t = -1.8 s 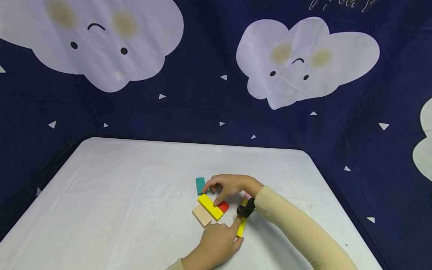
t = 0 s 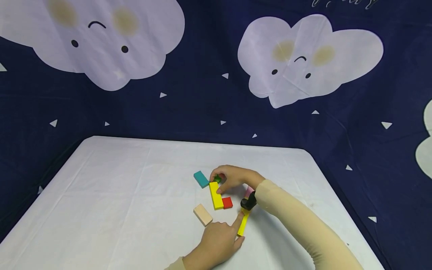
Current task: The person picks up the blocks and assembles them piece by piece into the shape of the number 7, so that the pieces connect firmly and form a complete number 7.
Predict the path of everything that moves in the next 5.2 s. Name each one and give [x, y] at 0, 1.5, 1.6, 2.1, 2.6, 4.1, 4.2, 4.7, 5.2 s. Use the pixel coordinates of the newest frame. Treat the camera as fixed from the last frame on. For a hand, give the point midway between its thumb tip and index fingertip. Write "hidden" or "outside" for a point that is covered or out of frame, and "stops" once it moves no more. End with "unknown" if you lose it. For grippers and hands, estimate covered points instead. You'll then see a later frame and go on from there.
long yellow block: [216, 196] [215, 187] [214, 186] [215, 183] [216, 182] [258, 168] stops
right hand: [214, 189] [218, 184] [218, 183] [220, 181] [223, 179] [259, 164] stops

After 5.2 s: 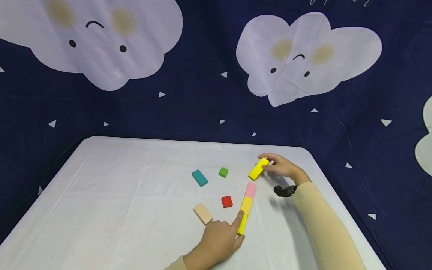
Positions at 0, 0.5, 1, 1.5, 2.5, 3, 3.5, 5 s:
long yellow block: [259, 169] [256, 172] [255, 173] [255, 175] stops
right hand: [262, 163] [257, 163] [256, 165] [256, 168] [255, 168] [254, 169] [254, 169] [238, 165]

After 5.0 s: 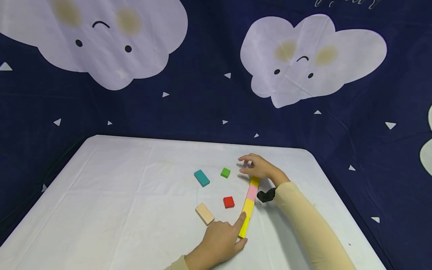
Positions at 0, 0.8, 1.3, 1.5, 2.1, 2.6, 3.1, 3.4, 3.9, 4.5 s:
small green block: [225, 173] [227, 171] [250, 160] [255, 159] [258, 161] stops
right hand: [240, 166] [227, 173] [250, 160] [255, 159] [259, 161] [260, 163] [256, 161] [239, 162] [213, 173] [201, 180]

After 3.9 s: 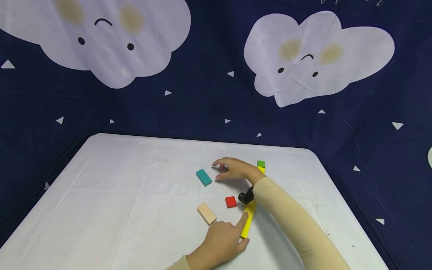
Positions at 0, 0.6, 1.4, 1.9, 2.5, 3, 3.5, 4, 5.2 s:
teal block: [204, 177] [203, 178] [211, 173] [236, 162] [248, 161] stops
right hand: [215, 172] [204, 180] [214, 174] [240, 163] [252, 163] [254, 163] [254, 164] [254, 163] [205, 196]

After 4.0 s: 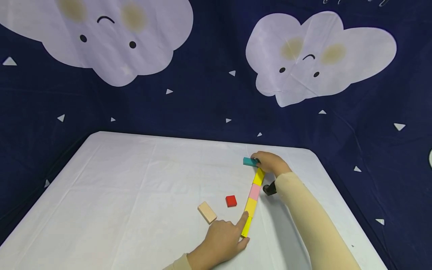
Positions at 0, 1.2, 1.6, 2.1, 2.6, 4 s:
natural wood block: [207, 212] [207, 212] [207, 212] [208, 205] [209, 198] [229, 161]
right hand: [254, 163] [205, 195] [201, 208] [205, 202] [206, 197] [233, 162]

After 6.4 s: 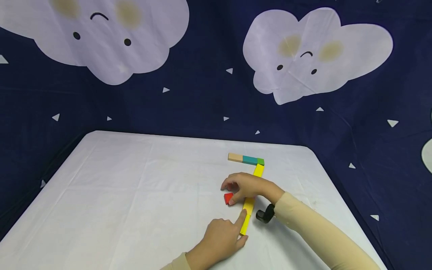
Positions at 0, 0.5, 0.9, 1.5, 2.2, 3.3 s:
small red block: [229, 199] [229, 195] [227, 173] [224, 158] stops
right hand: [226, 198] [228, 198] [226, 175] [224, 158] [225, 157] [227, 156]

